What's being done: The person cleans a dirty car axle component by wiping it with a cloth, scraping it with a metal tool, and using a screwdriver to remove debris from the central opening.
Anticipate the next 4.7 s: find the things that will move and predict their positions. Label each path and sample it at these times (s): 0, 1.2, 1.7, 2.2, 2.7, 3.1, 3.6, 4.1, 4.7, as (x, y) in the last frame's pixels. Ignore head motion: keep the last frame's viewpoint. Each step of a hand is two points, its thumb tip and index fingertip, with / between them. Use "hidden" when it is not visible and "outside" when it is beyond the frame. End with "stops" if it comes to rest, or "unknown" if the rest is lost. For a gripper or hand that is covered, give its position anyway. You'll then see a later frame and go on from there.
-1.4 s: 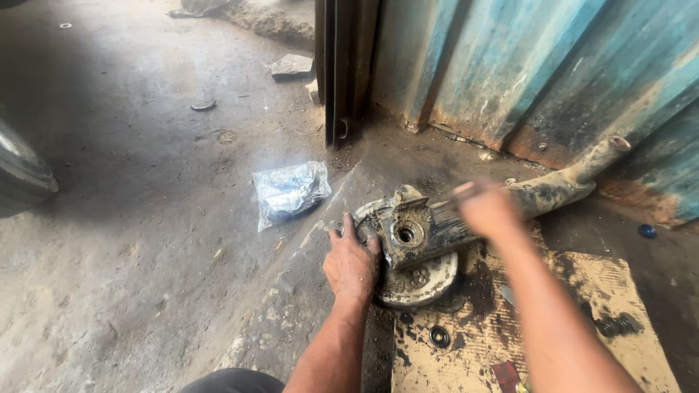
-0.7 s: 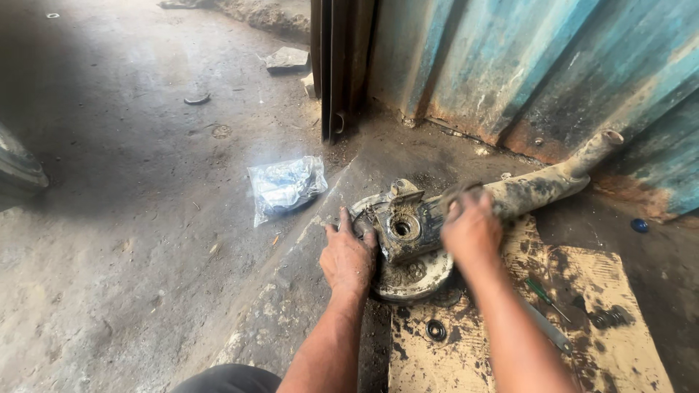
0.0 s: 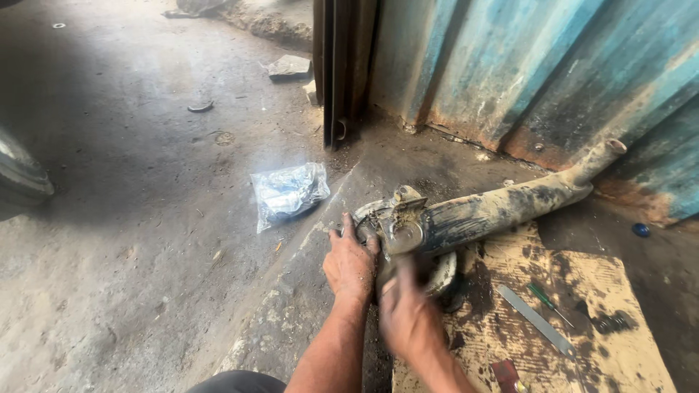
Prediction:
dirty metal axle arm with round brake plate: (457, 222) (460, 221) (458, 216) (456, 224) (456, 214) (441, 228) (448, 218) (453, 214) (458, 215)
dark greasy cloth: (402, 271) (358, 228) (350, 229) hidden hidden hidden hidden hidden hidden
flat metal scraper blade: (535, 319) (535, 319) (535, 319) (522, 309) (443, 233) (443, 214) (424, 219) (433, 226) (435, 227)
left hand: (372, 233)/(343, 212) (370, 232)/(362, 226) (368, 237)/(348, 223) (370, 235)/(341, 219) (367, 237)/(339, 220) (366, 234)/(339, 218) stops
right hand: (393, 288)/(407, 255) (354, 228)/(354, 238) (344, 243)/(343, 238) (523, 325)/(536, 321) (461, 246)/(453, 229) (451, 222)/(438, 215) (449, 233)/(435, 217) (441, 234)/(443, 222) (437, 236)/(447, 223)

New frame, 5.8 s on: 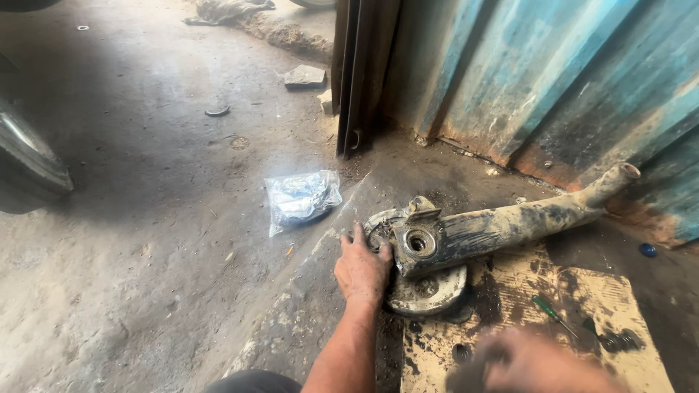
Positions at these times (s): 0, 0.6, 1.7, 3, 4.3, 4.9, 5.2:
dark greasy cloth: (472, 373) (429, 221) (453, 316) (397, 225) (415, 390) stops
flat metal scraper blade: (464, 329) (474, 370) (474, 370) (474, 370) (513, 335) (453, 251) (448, 265)
right hand: (474, 348)/(478, 327) (431, 246)/(433, 243) (449, 294)/(460, 283) (391, 250)/(391, 223) (500, 380)/(487, 356) (450, 269)/(461, 243) (453, 284)/(449, 265)

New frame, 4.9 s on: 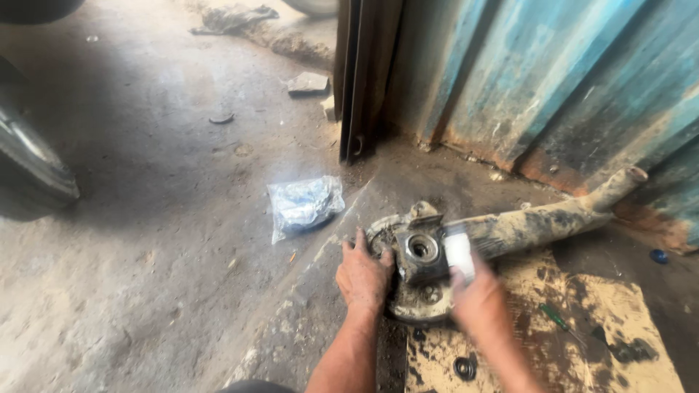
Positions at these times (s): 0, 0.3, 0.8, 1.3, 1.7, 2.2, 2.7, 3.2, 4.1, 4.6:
flat metal scraper blade: (460, 255) (455, 269) (449, 250) (433, 253) (525, 382) stops
green-handled screwdriver: (560, 322) (560, 322) (560, 322) (560, 322) (552, 309) (493, 244) (458, 227) (436, 227) (455, 225) (448, 226)
right hand: (457, 273)/(468, 246) (460, 288)/(456, 269) (456, 267)/(457, 258) (441, 260)/(444, 248) (540, 324)/(547, 311) (491, 241)/(506, 226) (451, 221)/(460, 217) (434, 230)/(446, 224) (447, 223)/(461, 220) (440, 221)/(454, 219)

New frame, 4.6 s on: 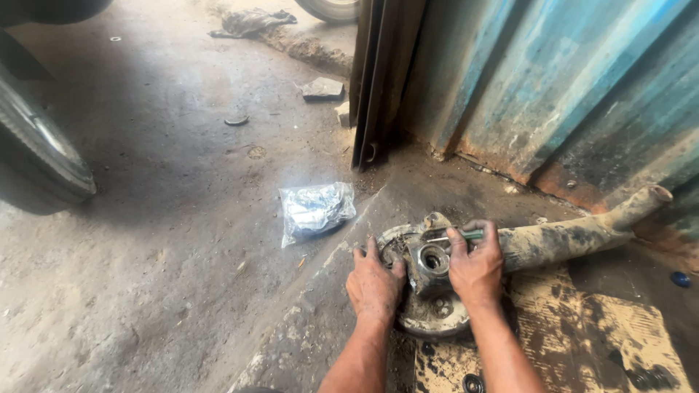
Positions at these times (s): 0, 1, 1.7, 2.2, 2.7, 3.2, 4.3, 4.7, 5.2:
dirty metal axle arm with round brake plate: (481, 246) (480, 243) (479, 243) (491, 250) (494, 250) (469, 254) (472, 255) (470, 257) (477, 258)
green-handled screwdriver: (459, 237) (461, 237) (466, 234) (466, 237) (463, 235) (470, 236) (481, 262) (481, 260) (467, 301)
right hand: (450, 232)/(464, 230) (453, 231)/(468, 231) (460, 227)/(472, 228) (452, 230)/(467, 225) (453, 226)/(467, 223) (461, 230)/(480, 225) (473, 249)/(491, 247) (472, 245)/(492, 243) (458, 287)/(470, 290)

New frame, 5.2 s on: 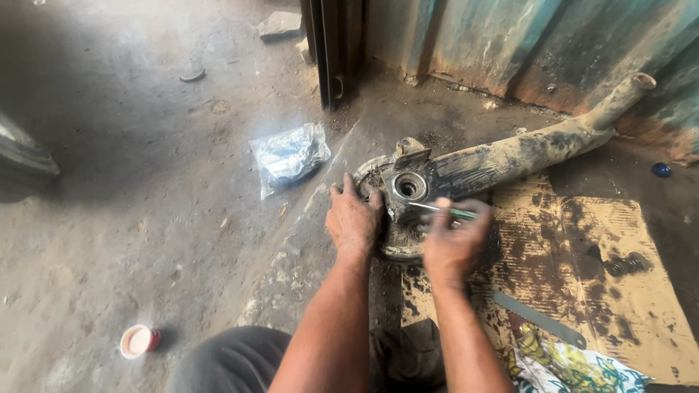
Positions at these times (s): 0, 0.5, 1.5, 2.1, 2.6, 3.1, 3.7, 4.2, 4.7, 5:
dirty metal axle arm with round brake plate: (459, 172) (459, 168) (464, 171) (462, 167) (463, 165) (463, 168) (468, 192) (474, 193) stops
green-handled screwdriver: (447, 211) (456, 190) (413, 163) (425, 167) (420, 161) (437, 156) (470, 190) (505, 198) (490, 208) (473, 201)
left hand: (376, 191)/(343, 172) (378, 193)/(344, 173) (372, 189)/(341, 173) (372, 189)/(341, 173) (377, 191)/(341, 171) (377, 192)/(341, 172) (379, 203)/(347, 177) (379, 204)/(341, 199) stops
right hand: (441, 203)/(453, 204) (449, 185)/(463, 183) (405, 157)/(410, 150) (414, 170)/(422, 164) (411, 168)/(419, 163) (436, 164)/(444, 151) (474, 175)/(477, 169) (486, 189)/(504, 183) (475, 199)/(488, 196) (474, 191)/(488, 184)

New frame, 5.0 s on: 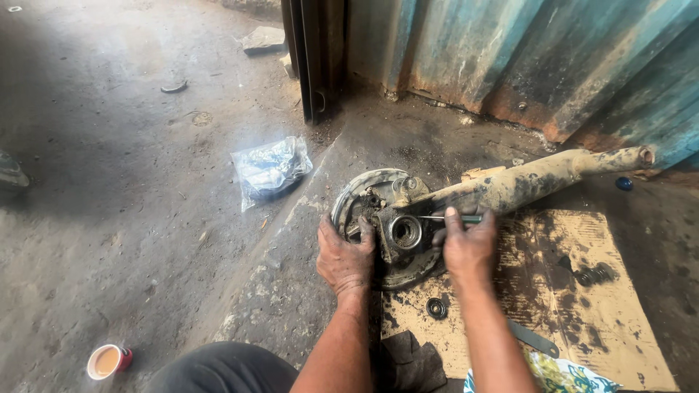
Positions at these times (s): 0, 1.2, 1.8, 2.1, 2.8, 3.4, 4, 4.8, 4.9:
dirty metal axle arm with round brake plate: (453, 206) (454, 201) (446, 210) (443, 217) (368, 217) (467, 220) (470, 217) stops
green-handled screwdriver: (453, 218) (445, 209) (461, 168) (472, 177) (420, 172) (511, 215) (469, 227) (501, 207) (485, 202)
left hand: (363, 219)/(328, 214) (362, 220)/(326, 217) (356, 219)/(320, 213) (353, 205)/(323, 200) (261, 231)/(227, 228) (369, 202)/(339, 195) (381, 199)/(350, 192) stops
right hand: (454, 209)/(467, 202) (447, 204)/(462, 198) (460, 165)/(462, 154) (463, 183)/(476, 164) (426, 170)/(428, 162) (527, 202)/(531, 198) (458, 219)/(481, 216) (496, 194)/(509, 196) (471, 197)/(487, 195)

